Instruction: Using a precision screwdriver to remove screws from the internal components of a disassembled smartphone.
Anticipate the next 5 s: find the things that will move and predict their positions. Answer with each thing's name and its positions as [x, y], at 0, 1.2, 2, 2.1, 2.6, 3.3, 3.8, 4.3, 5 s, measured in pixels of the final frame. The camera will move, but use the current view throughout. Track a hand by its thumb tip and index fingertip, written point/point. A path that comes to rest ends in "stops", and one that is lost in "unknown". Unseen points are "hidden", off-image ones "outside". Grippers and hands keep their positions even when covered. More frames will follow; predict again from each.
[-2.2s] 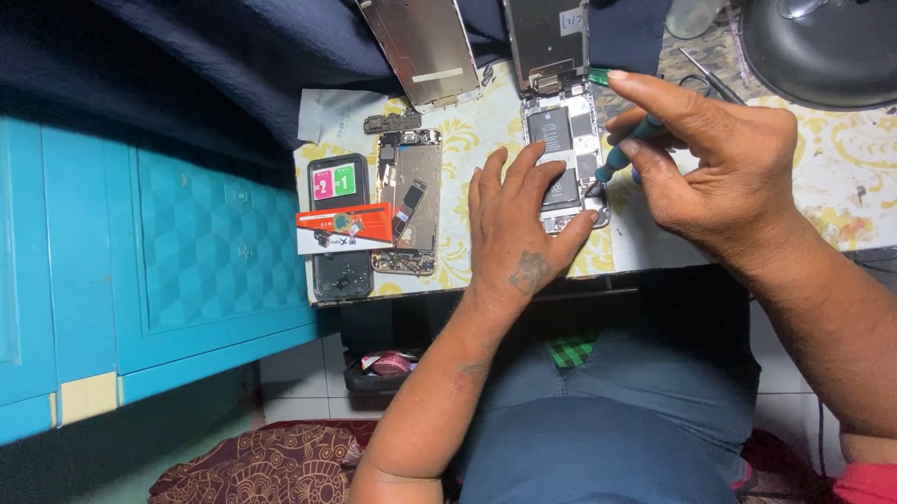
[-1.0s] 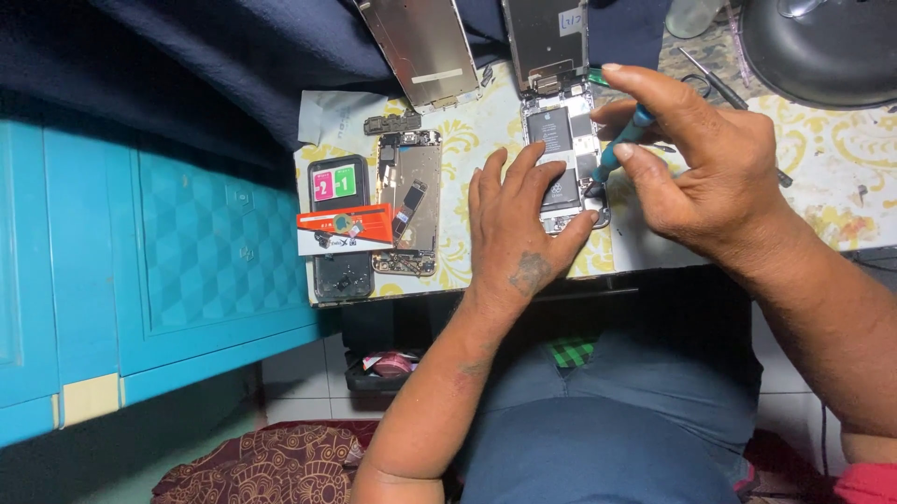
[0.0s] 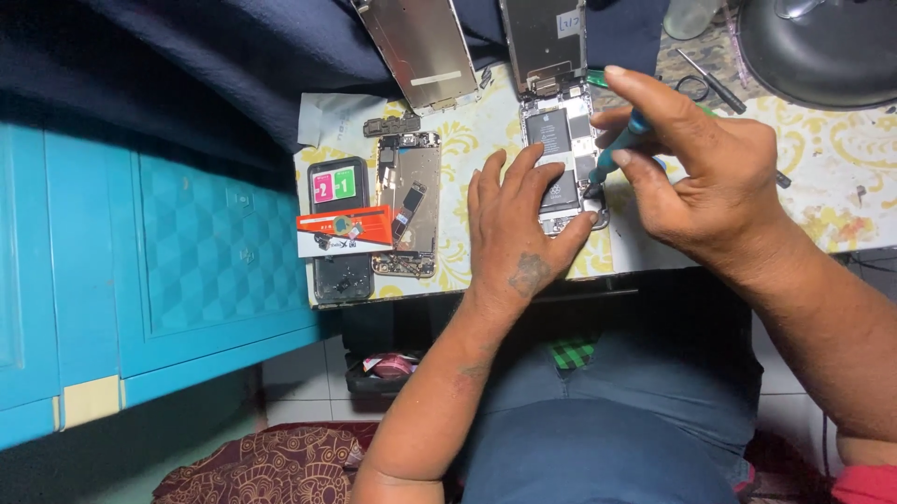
blue precision screwdriver: [615, 151] [619, 145] [626, 140] stops
right hand: [631, 149]/[619, 77] [623, 140]/[629, 71] [631, 133]/[641, 67] [631, 132]/[641, 65] [630, 134]/[639, 66] [630, 133]/[643, 63] [626, 134]/[630, 85] stops

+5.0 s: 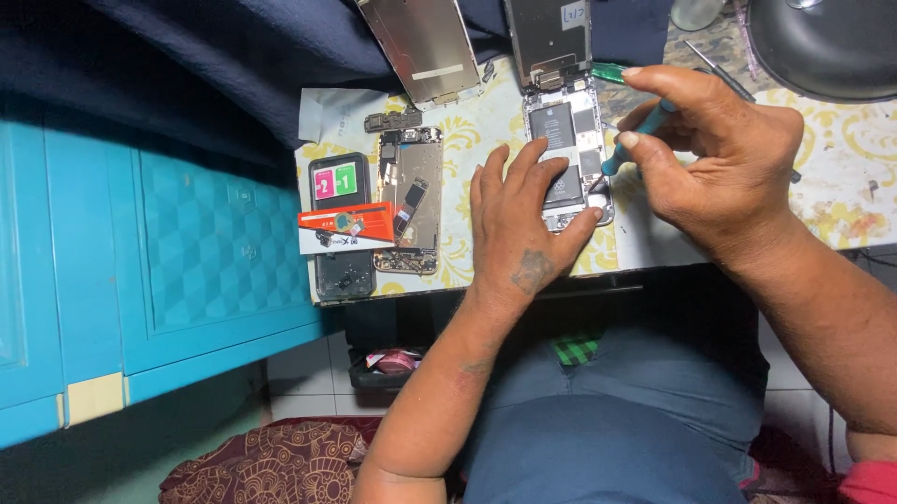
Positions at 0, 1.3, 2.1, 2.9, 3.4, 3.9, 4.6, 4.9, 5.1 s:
blue precision screwdriver: [636, 136] [657, 121] [651, 121] [656, 123] [664, 129] [666, 128] [670, 126] [674, 123] [690, 123]
left hand: [594, 214]/[561, 166] [584, 213]/[565, 179] [571, 203]/[561, 187] [561, 198]/[558, 193] [474, 169]/[474, 165] [424, 156]/[428, 153] [427, 153]/[430, 148] [434, 161]/[435, 135] [546, 211]/[537, 174]
right hand: [635, 128]/[637, 76] [662, 101]/[696, 31] [656, 101]/[691, 33] [665, 106]/[709, 28] [675, 116]/[723, 44] [674, 111]/[718, 43] [671, 112]/[717, 44] [681, 110]/[748, 24] [703, 111]/[762, 40]

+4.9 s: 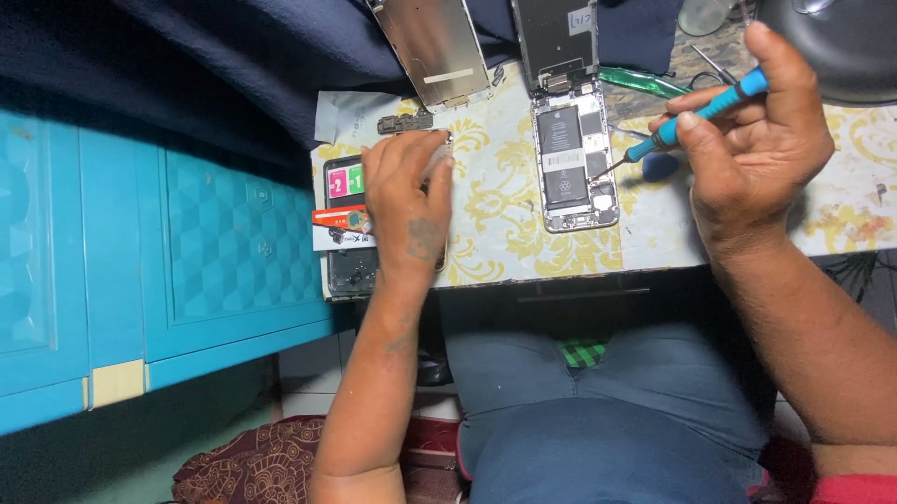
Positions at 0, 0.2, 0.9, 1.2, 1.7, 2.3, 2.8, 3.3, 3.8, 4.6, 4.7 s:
blue precision screwdriver: [678, 127] [694, 127] [692, 160] [685, 163] [687, 162] [691, 165] [682, 167] [646, 176] [641, 180] [625, 186] [625, 186]
left hand: [444, 163]/[446, 137] [552, 212]/[544, 176] [596, 223]/[581, 166] [596, 222]/[584, 169] [580, 226]/[581, 174] [581, 226]/[591, 188] [582, 225]/[577, 176] [582, 226]/[586, 178] stops
right hand: [685, 114]/[750, 31] [707, 115]/[764, 46] [691, 152]/[742, 92] [682, 155]/[730, 96] [688, 161]/[759, 93] [688, 169]/[750, 108] [681, 169]/[740, 118] [634, 179]/[669, 148] [633, 180]/[666, 151] [610, 187]/[613, 181] [613, 188]/[613, 182]

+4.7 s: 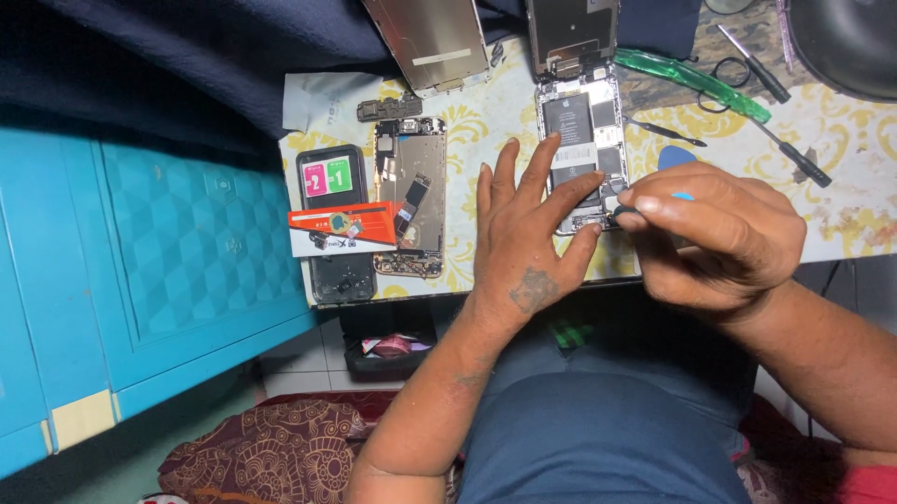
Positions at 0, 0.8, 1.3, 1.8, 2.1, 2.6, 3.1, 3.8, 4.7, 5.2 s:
blue precision screwdriver: [656, 206] [627, 209] [635, 209] [634, 211] [639, 201] [633, 202] [640, 199] [634, 204] [649, 192] [664, 186]
right hand: [640, 203]/[646, 203] [653, 206]/[628, 184] [659, 207]/[632, 174] [620, 205]/[621, 186] [638, 196]/[634, 168] [641, 194]/[620, 170] [637, 199]/[637, 164] [646, 202]/[624, 170] [653, 184]/[654, 145] [663, 180]/[679, 134]

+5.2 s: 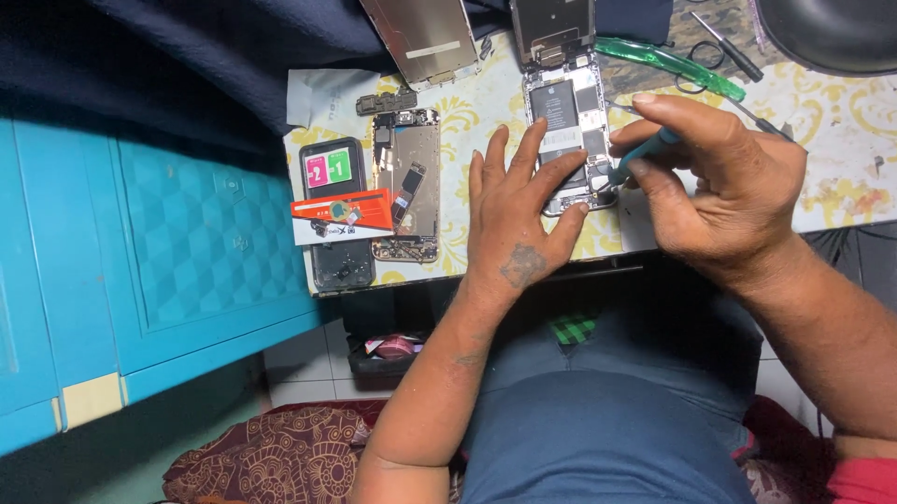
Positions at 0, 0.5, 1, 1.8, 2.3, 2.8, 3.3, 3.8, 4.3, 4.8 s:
blue precision screwdriver: [639, 154] [686, 135] [688, 135] [710, 128] [680, 129] [675, 132] [711, 129] [705, 138] [708, 138] [719, 152]
left hand: [581, 210]/[583, 156] [582, 211]/[583, 157] [584, 210]/[583, 157] [586, 218]/[581, 171] [581, 211]/[574, 182] [564, 198]/[569, 190] [467, 175]/[466, 169] [416, 154]/[422, 148] [402, 147]/[413, 136] [534, 211]/[536, 192]
right hand: [640, 151]/[648, 101] [691, 131]/[736, 61] [693, 129]/[743, 59] [729, 122]/[798, 33] [692, 119]/[757, 35] [687, 124]/[752, 39] [727, 127]/[820, 41] [722, 140]/[807, 52] [724, 140]/[807, 53] [733, 154]/[819, 72]

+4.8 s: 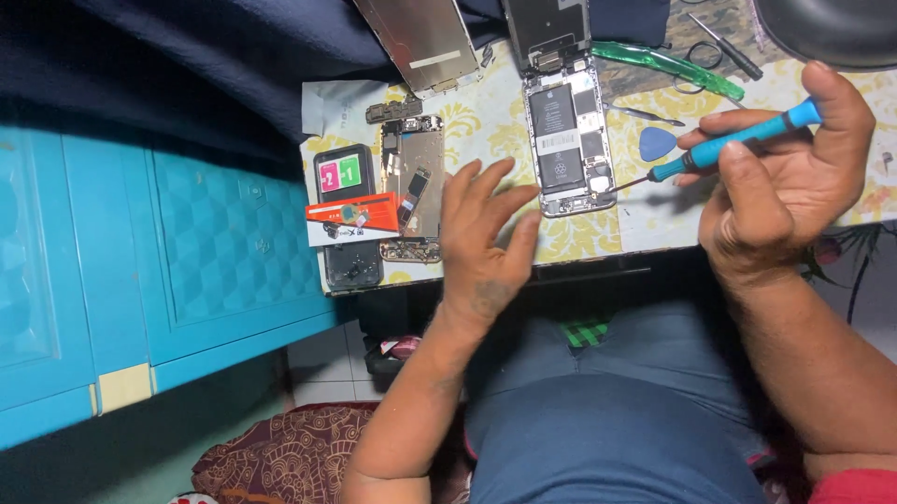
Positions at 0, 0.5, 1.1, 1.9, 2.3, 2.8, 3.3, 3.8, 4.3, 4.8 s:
blue precision screwdriver: [715, 151] [716, 163] [711, 163] [714, 163] [711, 161] [710, 160] [706, 204] [699, 210] [732, 190] [630, 150]
left hand: [531, 212]/[533, 193] [577, 220]/[576, 207] [578, 220]/[584, 205] [574, 219]/[582, 200] [574, 218]/[585, 203] [572, 218]/[577, 200] [572, 220]/[582, 198] [573, 220]/[580, 199] [570, 219]/[580, 200] [561, 203]/[547, 176]
right hand: [730, 152]/[811, 69] [736, 161]/[814, 84] [733, 157]/[799, 87] [734, 159]/[803, 85] [732, 157]/[799, 86] [734, 158]/[798, 82] [722, 205]/[832, 139] [714, 213]/[816, 154] [758, 199]/[850, 127] [657, 133]/[671, 97]

